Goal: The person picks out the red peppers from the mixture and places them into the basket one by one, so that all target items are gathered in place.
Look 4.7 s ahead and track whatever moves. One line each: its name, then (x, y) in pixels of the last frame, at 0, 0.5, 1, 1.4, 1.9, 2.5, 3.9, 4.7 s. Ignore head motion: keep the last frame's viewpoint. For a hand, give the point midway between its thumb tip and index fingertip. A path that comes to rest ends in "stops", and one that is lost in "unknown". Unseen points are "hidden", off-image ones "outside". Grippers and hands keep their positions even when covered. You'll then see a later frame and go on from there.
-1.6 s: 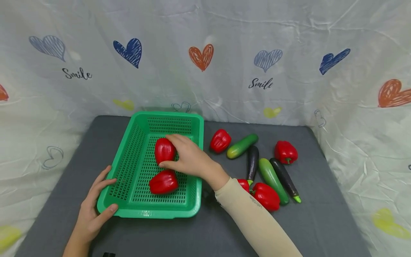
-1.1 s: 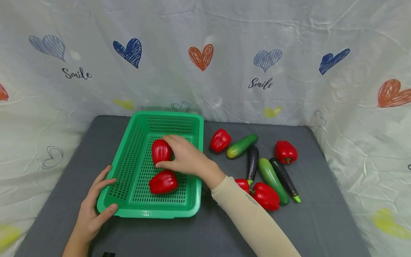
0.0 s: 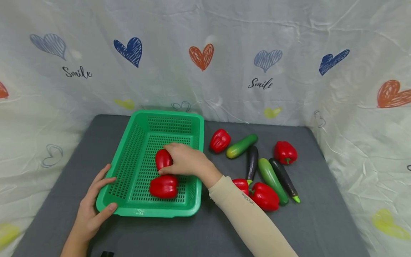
right hand: (159, 162) (159, 160) (158, 154) (160, 148) (180, 134) (206, 122) (216, 136) (219, 136)

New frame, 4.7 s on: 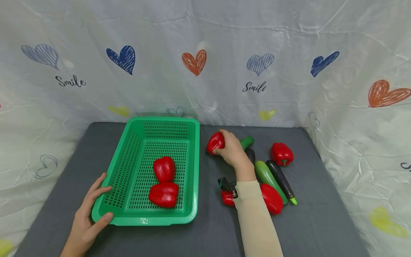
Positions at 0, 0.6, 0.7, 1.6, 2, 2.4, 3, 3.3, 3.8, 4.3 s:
red bell pepper: (216, 143) (215, 146) (216, 145) (215, 134) (212, 131) (204, 130) (184, 137) (180, 139) (175, 142) (174, 144)
right hand: (215, 140) (213, 142) (213, 141) (213, 131) (212, 128) (203, 128) (183, 135) (177, 138) (172, 141) (172, 141)

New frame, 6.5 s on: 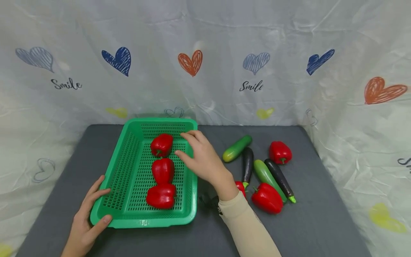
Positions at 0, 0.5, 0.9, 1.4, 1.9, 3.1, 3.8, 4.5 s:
right hand: (177, 144) (183, 147) (185, 148) (190, 152) (191, 156) (198, 167) (205, 172) (208, 180)

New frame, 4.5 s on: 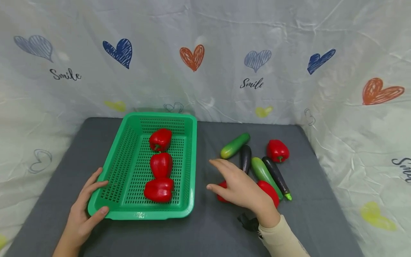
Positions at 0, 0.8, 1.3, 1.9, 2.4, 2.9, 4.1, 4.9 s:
red bell pepper: (228, 191) (228, 191) (228, 191) (229, 190) (228, 188) (227, 181) (221, 170) (215, 167)
right hand: (207, 175) (216, 185) (221, 190) (224, 190) (224, 188) (221, 181) (216, 169) (210, 166)

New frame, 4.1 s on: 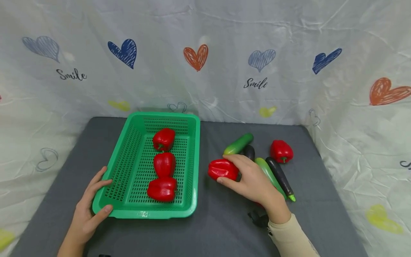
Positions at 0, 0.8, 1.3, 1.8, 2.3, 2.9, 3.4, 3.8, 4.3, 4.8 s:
red bell pepper: (223, 170) (218, 167) (213, 166) (208, 165) (202, 164) (195, 163) (191, 162) (187, 161) (181, 161) (178, 162)
right hand: (218, 169) (213, 166) (209, 164) (204, 164) (198, 163) (191, 162) (186, 161) (182, 160) (176, 161) (173, 161)

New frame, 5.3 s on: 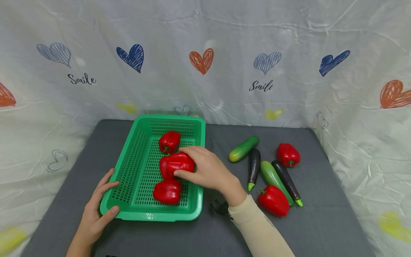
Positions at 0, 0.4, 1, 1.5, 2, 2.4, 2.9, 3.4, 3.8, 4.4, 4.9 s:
red bell pepper: (180, 165) (177, 165) (173, 167) (166, 167) (162, 168) (160, 168) (159, 169) (159, 172) (159, 172) (145, 181) (145, 181)
right hand: (176, 163) (173, 163) (167, 164) (160, 164) (156, 166) (154, 167) (153, 167) (153, 168) (153, 169) (155, 167) (166, 166)

